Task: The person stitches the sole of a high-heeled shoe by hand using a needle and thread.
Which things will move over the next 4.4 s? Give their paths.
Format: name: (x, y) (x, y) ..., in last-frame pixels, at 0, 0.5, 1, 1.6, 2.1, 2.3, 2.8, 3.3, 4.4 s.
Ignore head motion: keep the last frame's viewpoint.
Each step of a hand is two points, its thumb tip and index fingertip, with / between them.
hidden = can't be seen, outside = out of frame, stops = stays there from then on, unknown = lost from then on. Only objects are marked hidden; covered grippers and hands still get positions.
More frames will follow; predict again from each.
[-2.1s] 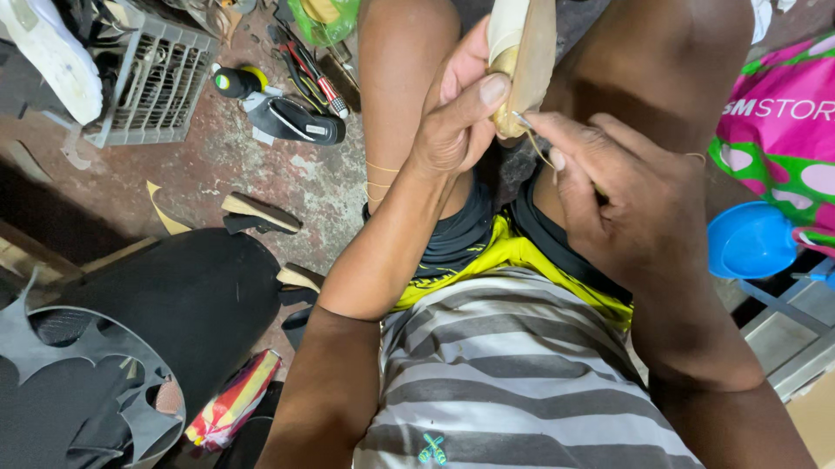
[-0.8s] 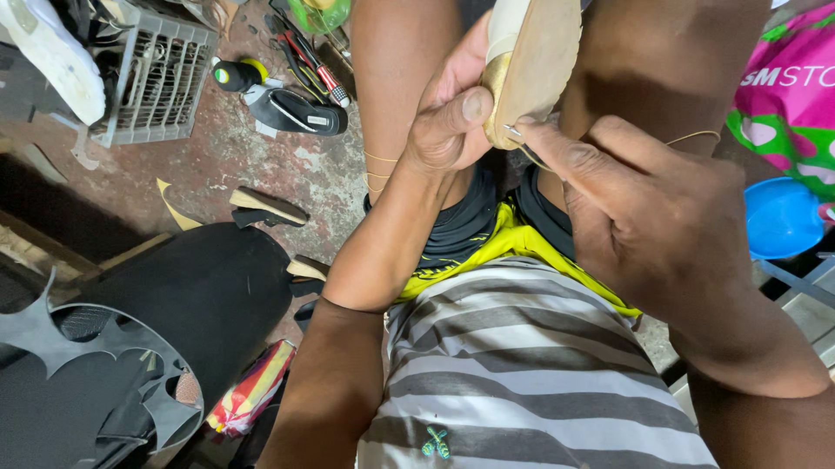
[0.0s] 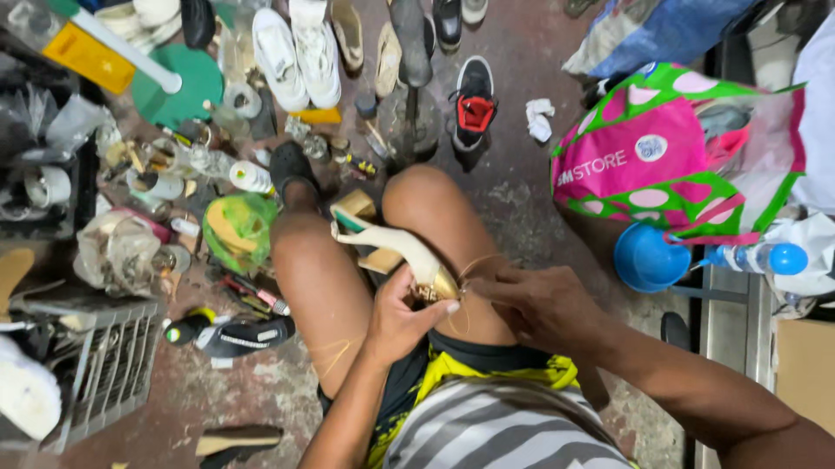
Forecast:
stitching awl needle: (468, 289) (475, 301) (473, 300) (473, 306) (487, 277) (492, 266) (495, 263) (495, 268) (484, 269)
tan thread: (475, 263) (475, 263) (475, 263) (475, 263) (438, 280) (422, 287) (418, 304) (404, 297) (486, 265)
left hand: (453, 305)/(444, 278) (459, 312)/(445, 294) (458, 309)/(442, 292) (461, 312)/(443, 295) (457, 307)/(440, 280) (410, 306)/(387, 281) (395, 322)/(391, 322) (357, 284)/(369, 278) (430, 270)/(436, 277)
right hand: (504, 310)/(471, 286) (497, 314)/(470, 296) (489, 307)/(462, 293) (480, 306)/(468, 304) (506, 314)/(480, 295) (505, 284)/(494, 269) (508, 274)/(494, 266) (515, 275)/(492, 266) (526, 284)/(491, 263)

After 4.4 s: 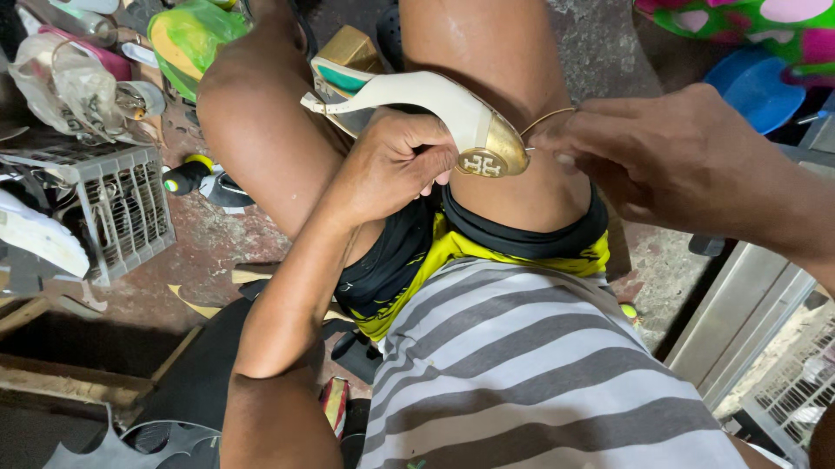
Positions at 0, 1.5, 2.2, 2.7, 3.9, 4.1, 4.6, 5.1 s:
cream high-heeled shoe with gold toe: (437, 104) (432, 120) (438, 121) (424, 121) (424, 121) (424, 121) (427, 123) (429, 126)
stitching awl needle: (535, 149) (519, 157) (567, 144) hidden (504, 159) (499, 173) (488, 206) (490, 204)
tan thread: (538, 121) (378, 215) (531, 156) (512, 166) (493, 166) (500, 144) (459, 187) (473, 181)
left hand: (456, 148)/(465, 157) (452, 158)/(461, 162) (448, 153)/(453, 163) (425, 203)/(399, 176) (483, 190)/(473, 170) (480, 190)/(482, 167) (446, 191)/(437, 186) (414, 197)/(394, 138)
right hand: (595, 170)/(548, 140) (543, 181)/(547, 154) (558, 182)/(634, 154) (557, 171)/(625, 159) (517, 179)/(562, 147) (518, 194)/(548, 156) (457, 205)/(474, 180) (460, 211)/(476, 154)

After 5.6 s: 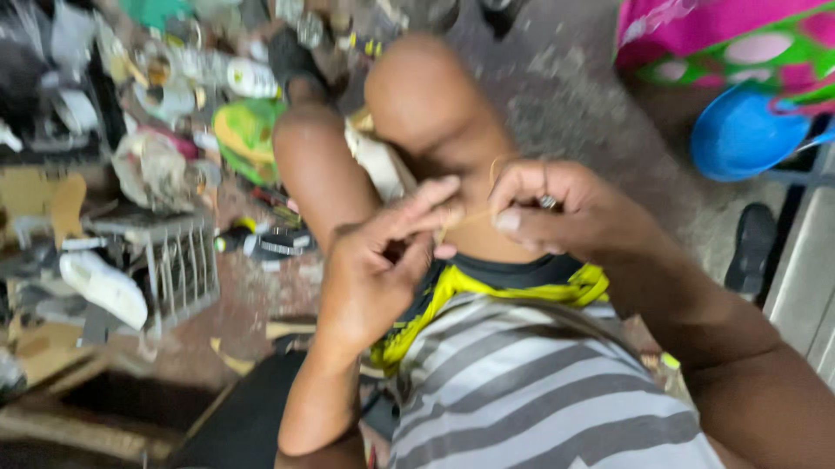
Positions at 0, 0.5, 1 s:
cream high-heeled shoe with gold toe: (382, 167) (382, 187) (361, 175)
stitching awl needle: (545, 202) (481, 229) (522, 173)
tan thread: (475, 216) (454, 258) (438, 230)
left hand: (430, 239)/(442, 186) (461, 265)/(426, 165) (457, 250)/(413, 154)
right hand: (505, 220)/(501, 224) (452, 245)/(460, 235) (489, 202)/(483, 166)

